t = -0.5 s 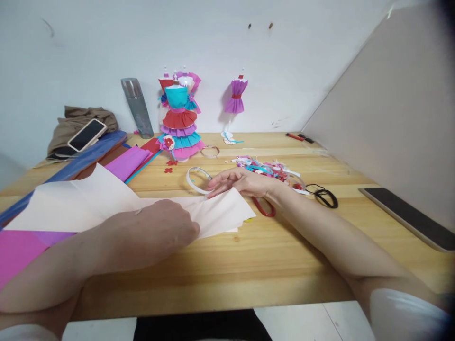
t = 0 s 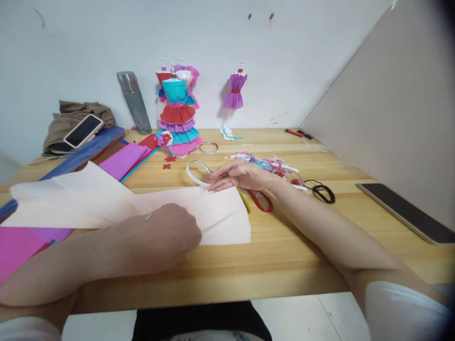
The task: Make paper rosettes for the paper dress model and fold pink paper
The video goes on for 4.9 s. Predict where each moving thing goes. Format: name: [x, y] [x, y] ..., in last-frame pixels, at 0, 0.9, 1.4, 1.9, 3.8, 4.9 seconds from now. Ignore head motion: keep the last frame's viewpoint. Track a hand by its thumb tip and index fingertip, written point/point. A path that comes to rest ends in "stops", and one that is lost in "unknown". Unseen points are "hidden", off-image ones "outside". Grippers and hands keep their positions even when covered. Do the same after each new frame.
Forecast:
pale pink crepe paper sheet: [128, 208] [141, 204] stops
thin white tape roll: [200, 172] [200, 170] [199, 163] [212, 149] [200, 174] [209, 183]
left hand: [182, 243]/[180, 246] [203, 198]/[192, 196] [202, 198]/[194, 196] [200, 186]/[199, 182] [192, 182]/[186, 187] [188, 188]/[187, 195]
right hand: [227, 177]/[213, 179] [218, 180]/[207, 175] [217, 180]/[207, 172] [224, 165]/[219, 155] [212, 186]/[206, 182] [224, 173]/[209, 174]

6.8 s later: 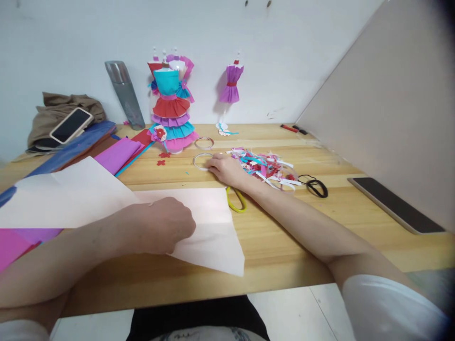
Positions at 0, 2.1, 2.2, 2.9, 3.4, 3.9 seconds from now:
pale pink crepe paper sheet: [132, 207] [124, 197] [124, 197] [123, 194] [118, 186] [115, 189]
thin white tape roll: [203, 162] [196, 157] stops
left hand: [168, 238]/[167, 244] [174, 179]/[170, 186] [173, 176]/[166, 186] [151, 175]/[146, 173] [135, 163]/[122, 159] [121, 223]/[132, 212]
right hand: [211, 167]/[206, 169] [210, 162]/[211, 146] [211, 159]/[211, 145] [214, 163]/[215, 164] [212, 174]/[216, 173] [220, 196]/[218, 196]

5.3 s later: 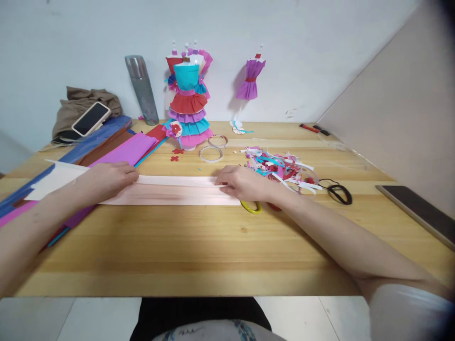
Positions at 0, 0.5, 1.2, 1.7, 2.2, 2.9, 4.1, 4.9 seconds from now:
right hand: [223, 187]/[216, 189] [222, 199]/[223, 195] [224, 187]/[224, 190] [225, 199]/[223, 194] [231, 184]/[226, 190] unknown

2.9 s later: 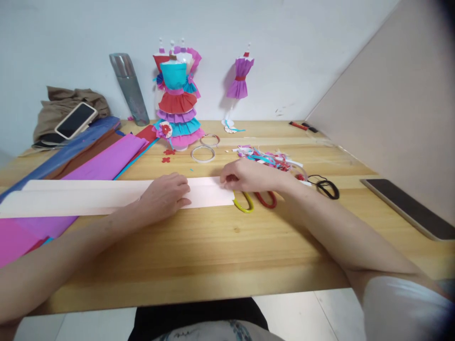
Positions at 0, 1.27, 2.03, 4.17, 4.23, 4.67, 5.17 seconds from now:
left hand: [186, 197]/[183, 198] [175, 186]/[173, 189] [183, 203]/[178, 198] [175, 194]/[180, 198] [176, 194]/[180, 197] [188, 200]/[186, 194] [187, 195]/[185, 192]

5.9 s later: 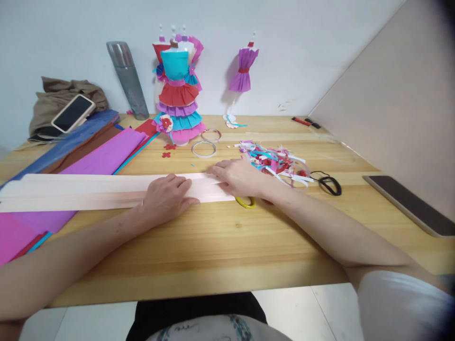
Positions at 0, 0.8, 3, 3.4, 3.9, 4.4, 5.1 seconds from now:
pale pink crepe paper sheet: [124, 190] [125, 190] [121, 190] [124, 184] [128, 178] stops
left hand: [193, 197]/[186, 189] [190, 192]/[183, 194] [180, 175]/[178, 178] [183, 163]/[175, 171] [180, 151]/[170, 155] [179, 148]/[168, 152] [181, 152]/[173, 159]
right hand: [221, 181]/[208, 174] [229, 188]/[228, 190] [221, 168]/[214, 169] [224, 163]/[214, 158] [219, 170]/[214, 159] [217, 172]/[213, 165] [220, 158]/[220, 137]

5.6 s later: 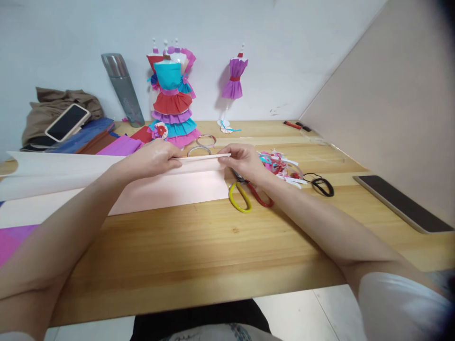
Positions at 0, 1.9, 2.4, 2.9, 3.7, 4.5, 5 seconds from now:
pale pink crepe paper sheet: [128, 186] [122, 181] [120, 181] [118, 206] [126, 196] [122, 198] [122, 203]
left hand: [177, 162]/[172, 169] [164, 149]/[157, 157] [165, 151]/[155, 160] [171, 195]/[170, 207] [160, 158]/[148, 168] [171, 179]/[173, 188] [183, 201]/[177, 198]
right hand: [217, 159]/[217, 160] [216, 185]/[219, 184] unknown

